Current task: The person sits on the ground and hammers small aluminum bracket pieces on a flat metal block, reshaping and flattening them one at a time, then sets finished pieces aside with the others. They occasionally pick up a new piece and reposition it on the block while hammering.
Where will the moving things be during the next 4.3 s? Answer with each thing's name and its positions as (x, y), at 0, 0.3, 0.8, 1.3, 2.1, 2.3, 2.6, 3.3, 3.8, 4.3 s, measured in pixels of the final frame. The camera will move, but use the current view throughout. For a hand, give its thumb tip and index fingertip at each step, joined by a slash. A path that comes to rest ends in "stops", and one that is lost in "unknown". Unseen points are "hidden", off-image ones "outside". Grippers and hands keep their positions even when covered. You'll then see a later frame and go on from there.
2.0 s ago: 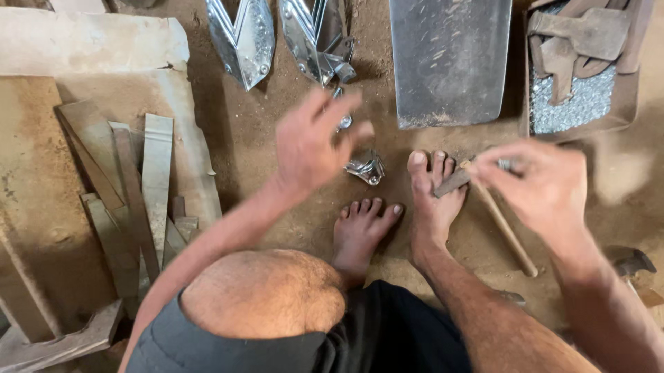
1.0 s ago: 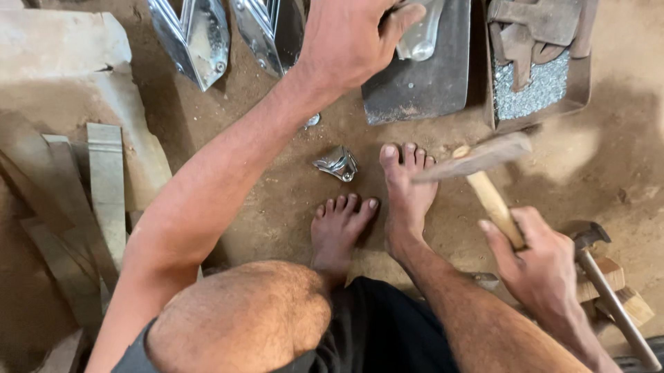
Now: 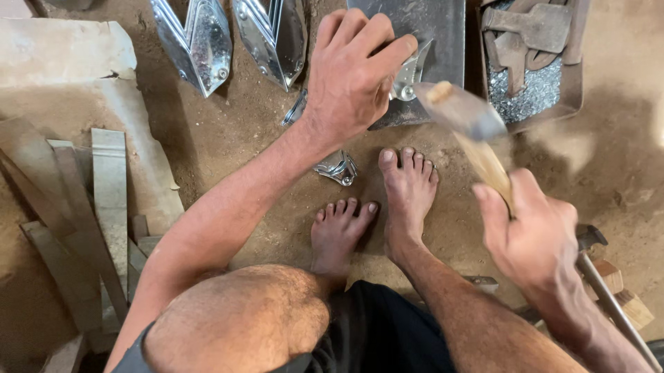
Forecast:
wooden-handled cross-peen hammer: (479, 150) (476, 145) (523, 160) (455, 197) (448, 179) (457, 188) (496, 162) (512, 176) (451, 132) (445, 191)
small shiny metal corner bracket: (409, 73) (408, 72) (406, 51) (388, 52) (410, 57) (410, 65) (411, 68) (408, 58) (406, 48) (345, 173)
left hand: (387, 60)/(411, 41) (384, 62)/(409, 42) (395, 42)/(404, 20) (368, 46)/(384, 26) (401, 47)/(402, 27) (396, 53)/(407, 35) (389, 64)/(409, 39) (387, 48)/(403, 26) (390, 40)/(398, 22) (343, 180)/(340, 169)
right hand: (480, 191)/(495, 196) (480, 187)/(502, 187) (451, 189)/(468, 191) (492, 181)/(490, 170) (440, 196)/(460, 181) (458, 218)/(474, 229) (486, 201)/(503, 201) (490, 199)/(502, 190) (450, 160)/(461, 158) (486, 185)/(481, 176)

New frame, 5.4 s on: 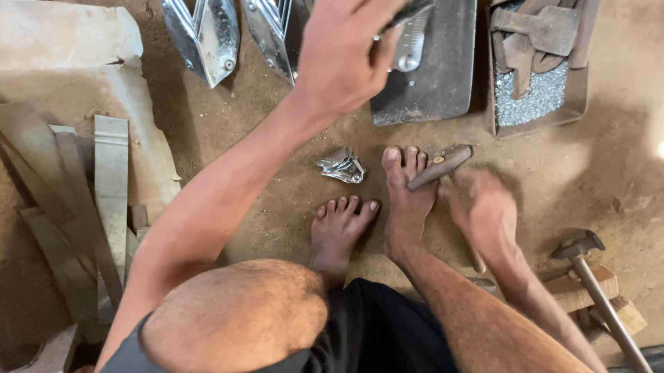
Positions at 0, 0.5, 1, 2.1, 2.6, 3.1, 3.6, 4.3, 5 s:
wooden-handled cross-peen hammer: (446, 178) (505, 166) (495, 159) (459, 134) (459, 201) (459, 201) (454, 186) (506, 173) (611, 260)
small shiny metal corner bracket: (411, 41) (415, 63) (416, 64) (416, 50) (409, 66) (406, 37) (419, 65) (421, 66) (414, 46)
left hand: (392, 28)/(400, 1) (403, 53)/(420, 33) (398, 59)/(419, 32) (407, 42)/(424, 8) (399, 64)/(424, 47) (398, 19)/(401, 1) (406, 55)/(417, 33) (398, 65)/(418, 34) (394, 35)/(409, 14)
right hand: (442, 189)/(459, 176) (490, 210)/(502, 220) (480, 190)/(497, 204) (450, 158)/(463, 152) (475, 181)/(476, 172) (415, 85)/(419, 74) (450, 213)/(463, 221) (489, 192)/(496, 179) (493, 212)/(503, 196)

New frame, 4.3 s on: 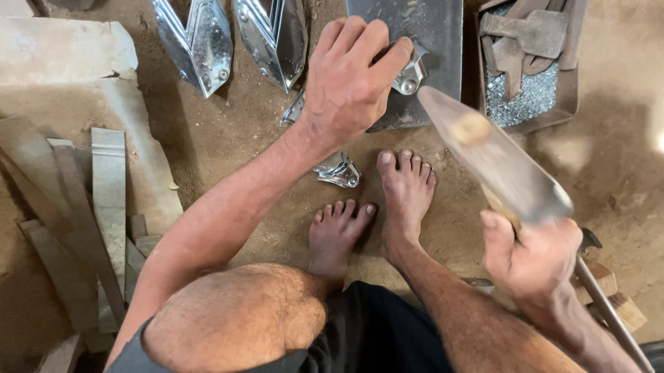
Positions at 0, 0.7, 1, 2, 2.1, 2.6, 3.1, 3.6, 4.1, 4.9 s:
wooden-handled cross-peen hammer: (498, 176) (597, 263) (460, 176) (444, 205) (444, 205) (444, 188) (491, 161) (461, 128) (585, 230) (446, 201)
small shiny metal corner bracket: (411, 73) (403, 53) (391, 74) (341, 174) stops
small shiny metal corner bracket: (293, 109) (293, 109) (293, 109) (302, 114) (306, 117) (385, 65) (403, 70) (402, 65) (403, 62) (393, 71)
left hand: (389, 71)/(407, 42) (384, 42)/(398, 22) (380, 61)/(379, 46) (291, 124)/(301, 97) (299, 131)/(302, 99) (391, 40)/(394, 14) (396, 55)/(403, 37) (387, 59)/(405, 35) (399, 48)/(409, 30) (385, 53)/(391, 42)
right hand: (482, 195)/(490, 181) (483, 216)/(493, 200) (460, 208)/(476, 208) (422, 115)/(428, 114) (399, 96)/(410, 87) (434, 208)/(453, 205) (490, 203)/(500, 196) (469, 183)/(493, 185) (478, 242)/(493, 213) (451, 179)/(455, 177)

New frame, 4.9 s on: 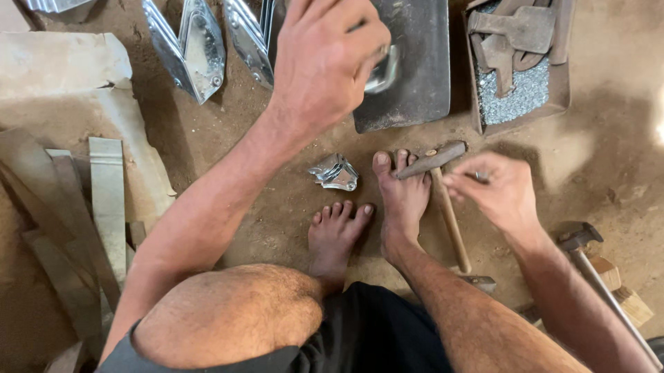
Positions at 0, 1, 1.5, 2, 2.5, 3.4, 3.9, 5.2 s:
wooden-handled cross-peen hammer: (444, 199) (460, 193) (476, 148) (556, 213) (455, 165) (450, 203) stops
small shiny metal corner bracket: (382, 70) (402, 67) (404, 70) (395, 54) (387, 59) (345, 176) stops
small shiny metal corner bracket: (286, 112) (286, 112) (286, 112) hidden hidden (295, 116) (322, 135) hidden
left hand: (375, 53)/(379, 43) (389, 55)/(397, 32) (384, 61)/(402, 38) (377, 44)/(390, 22) (374, 48)/(377, 34) (284, 121)/(297, 99) (312, 156)/(303, 122) (303, 142)/(311, 108)
right hand: (448, 177)/(452, 174) (467, 231)/(477, 235) (472, 184)/(490, 190) (505, 208)/(539, 200) (453, 192)/(469, 191) (402, 112)/(412, 107) (386, 176)/(380, 148) (371, 161)/(378, 131)

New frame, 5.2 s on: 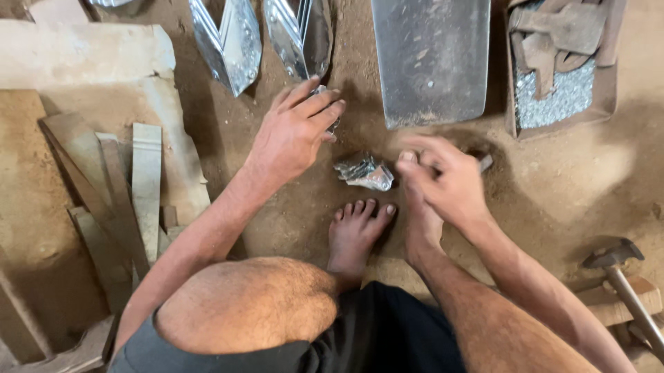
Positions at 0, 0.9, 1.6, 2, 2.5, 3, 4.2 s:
wooden-handled cross-peen hammer: (481, 164) (510, 159) (498, 135) (632, 245) (480, 200) (469, 202) (506, 193)
small shiny metal corner bracket: (328, 112) (431, 62) (430, 64) (432, 46) (431, 47) (426, 33) (445, 59)
left hand: (330, 138)/(340, 104) (431, 49)/(434, 30) (419, 58)/(440, 26) (435, 32)/(447, 3) (416, 28)/(411, 13) (412, 24)/(412, 8) (428, 51)/(441, 31)
right hand: (397, 160)/(406, 129) (514, 208)/(520, 214) (505, 190)/(525, 194) (483, 221)/(509, 210) (510, 190)/(500, 197) (472, 146)/(472, 146) (511, 239)/(523, 237)

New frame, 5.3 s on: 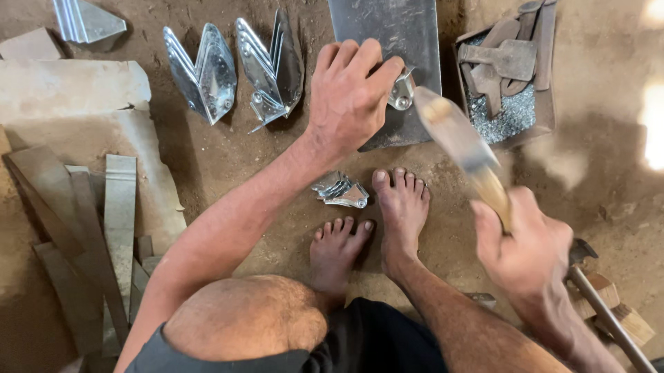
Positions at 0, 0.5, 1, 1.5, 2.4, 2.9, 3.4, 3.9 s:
wooden-handled cross-peen hammer: (481, 171) (499, 193) (453, 180) (451, 216) (451, 216) (468, 206) (442, 130) (494, 170)
small shiny metal corner bracket: (267, 109) (267, 109) (267, 109) (267, 109) (366, 35) (384, 66) (391, 70) (389, 77)
small shiny metal corner bracket: (402, 89) (399, 79) (396, 79) (350, 193) (344, 193) stops
left hand: (388, 83)/(399, 63) (389, 70)/(395, 55) (388, 70)/(388, 55) (349, 198)/(347, 194) (381, 75)/(379, 48) (387, 54)/(381, 36) (383, 74)/(391, 48) (385, 67)/(392, 48)
right hand: (474, 197)/(491, 195) (477, 212)/(502, 206) (449, 207)/(465, 210) (464, 196)/(463, 189) (464, 124)/(456, 126) (466, 233)/(476, 224) (450, 166)/(467, 165) (483, 187)/(506, 190)

